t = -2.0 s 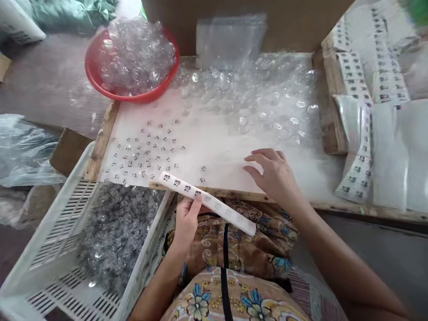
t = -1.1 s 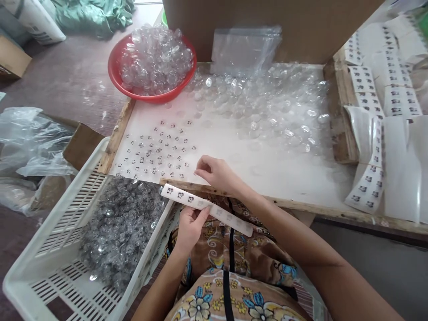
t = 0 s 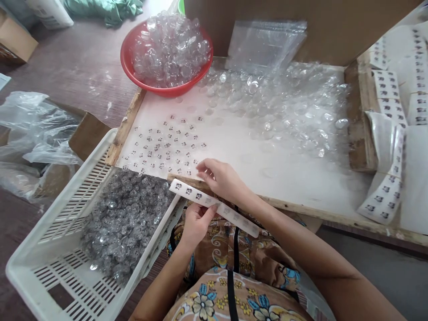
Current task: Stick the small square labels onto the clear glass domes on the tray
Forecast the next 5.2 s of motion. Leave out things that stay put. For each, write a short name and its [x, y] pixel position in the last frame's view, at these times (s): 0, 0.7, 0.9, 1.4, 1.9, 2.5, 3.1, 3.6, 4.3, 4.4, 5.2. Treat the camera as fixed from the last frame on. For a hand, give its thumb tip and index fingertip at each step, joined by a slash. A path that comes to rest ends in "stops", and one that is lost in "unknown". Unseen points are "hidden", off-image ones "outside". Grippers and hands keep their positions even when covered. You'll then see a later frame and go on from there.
white label backing strip: [215, 206] [219, 205] [220, 206] [221, 205] [227, 208] [226, 202] [226, 203] [226, 204] [232, 206] [227, 206] [231, 206]
small square printed label: [189, 191] [223, 167] [252, 154] [245, 157] [241, 157] stops
small square printed label: [199, 196] [204, 193] [206, 196] [207, 193] [214, 191] [225, 189] [271, 172] [243, 170] stops
small square printed label: [178, 186] [186, 181] [188, 183] [189, 181] [199, 181] [196, 177] [195, 178] [196, 179] [207, 181] [211, 182] [265, 163]
clear glass dome: hidden hidden hidden hidden hidden hidden [270, 172] [243, 170] stops
left hand: [218, 205]/[217, 205] [224, 207]/[222, 207] [225, 206]/[225, 206] [226, 205]/[226, 205] [234, 207]/[228, 212] [230, 203]/[229, 204] [232, 204]/[231, 204] [232, 205]/[232, 205] [236, 209]/[235, 211] [238, 214]/[236, 219] [237, 208]/[236, 211]
right hand: [199, 175]/[196, 174] [227, 170]/[227, 172] [255, 152]/[259, 155] [249, 156]/[251, 157] [211, 187]/[211, 183] [230, 186]/[231, 189] [273, 170]/[277, 174] [257, 164]/[256, 157] [229, 179]/[228, 171] [212, 184]/[213, 181] [267, 163]/[269, 165]

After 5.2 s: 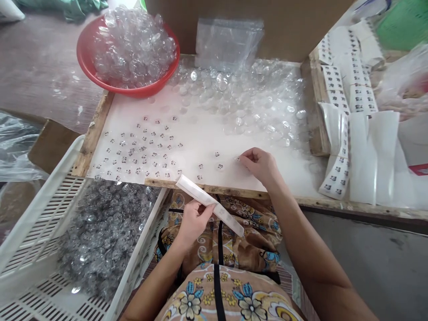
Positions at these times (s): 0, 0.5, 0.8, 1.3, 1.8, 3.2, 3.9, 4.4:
white label backing strip: [211, 204] [209, 205] [209, 206] [196, 209] [208, 208] [225, 208] stops
left hand: [215, 205]/[216, 208] [214, 206]/[215, 209] [214, 207]/[214, 210] [201, 208]/[201, 210] [215, 208]/[214, 209] [233, 209]/[229, 209] stops
right hand: [240, 158]/[242, 160] [237, 159]/[240, 149] [219, 180]/[222, 153] [146, 166]/[140, 156] [228, 138]/[228, 124] [272, 175]/[272, 166] [276, 174]/[259, 170] [270, 169]/[266, 163]

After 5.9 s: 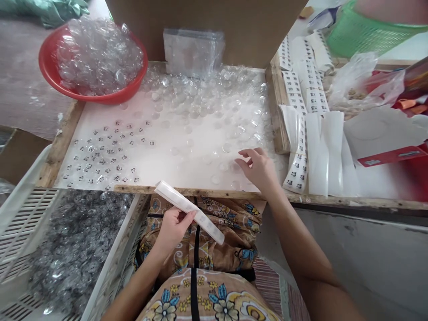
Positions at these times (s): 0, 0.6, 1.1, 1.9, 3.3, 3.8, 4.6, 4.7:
right hand: [237, 159]/[237, 154] [229, 154]/[229, 149] [240, 162]/[239, 156] [235, 155]/[228, 149] [214, 160]/[200, 156] [204, 162]/[196, 161] [205, 163]/[204, 163] [200, 165]/[196, 159]

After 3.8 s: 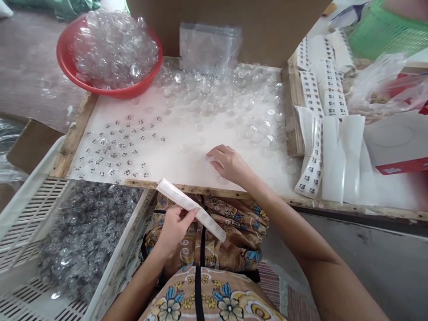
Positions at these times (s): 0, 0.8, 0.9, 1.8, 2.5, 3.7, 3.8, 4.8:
right hand: [214, 161]/[207, 159] [216, 161]/[214, 161] [211, 163]/[207, 157] [219, 165]/[213, 167] [214, 174]/[211, 169] [205, 161]/[198, 160] [202, 163]/[199, 160] [191, 167]/[186, 172]

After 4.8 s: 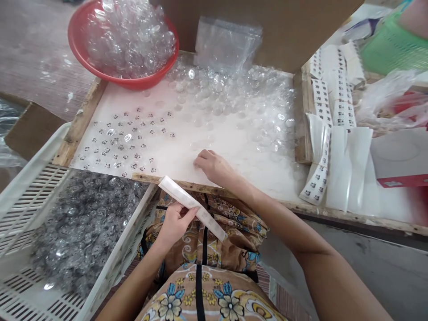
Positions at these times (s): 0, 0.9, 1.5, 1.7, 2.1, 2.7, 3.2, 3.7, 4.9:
right hand: [201, 165]/[195, 169] [214, 151]/[208, 149] [215, 142]/[215, 136] [197, 150]/[192, 145] [197, 154]/[199, 156] [213, 128]/[208, 130] [208, 143]/[209, 139] [198, 130]/[194, 131] [210, 142]/[210, 146]

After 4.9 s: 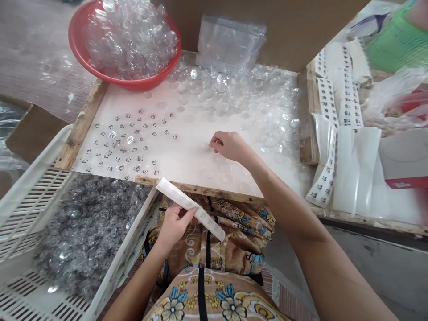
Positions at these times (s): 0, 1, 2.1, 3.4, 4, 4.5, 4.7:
white label backing strip: [192, 208] [191, 206] [203, 209] [208, 210] stops
left hand: [197, 209]/[197, 211] [196, 209]/[196, 212] [209, 211]/[207, 212] [216, 212]/[211, 211] stops
right hand: [213, 144]/[213, 148] [218, 139]/[216, 136] [243, 183]/[241, 179] [258, 184]/[258, 174] [252, 178]/[248, 176] [256, 175]/[251, 173] [258, 176]/[259, 174]

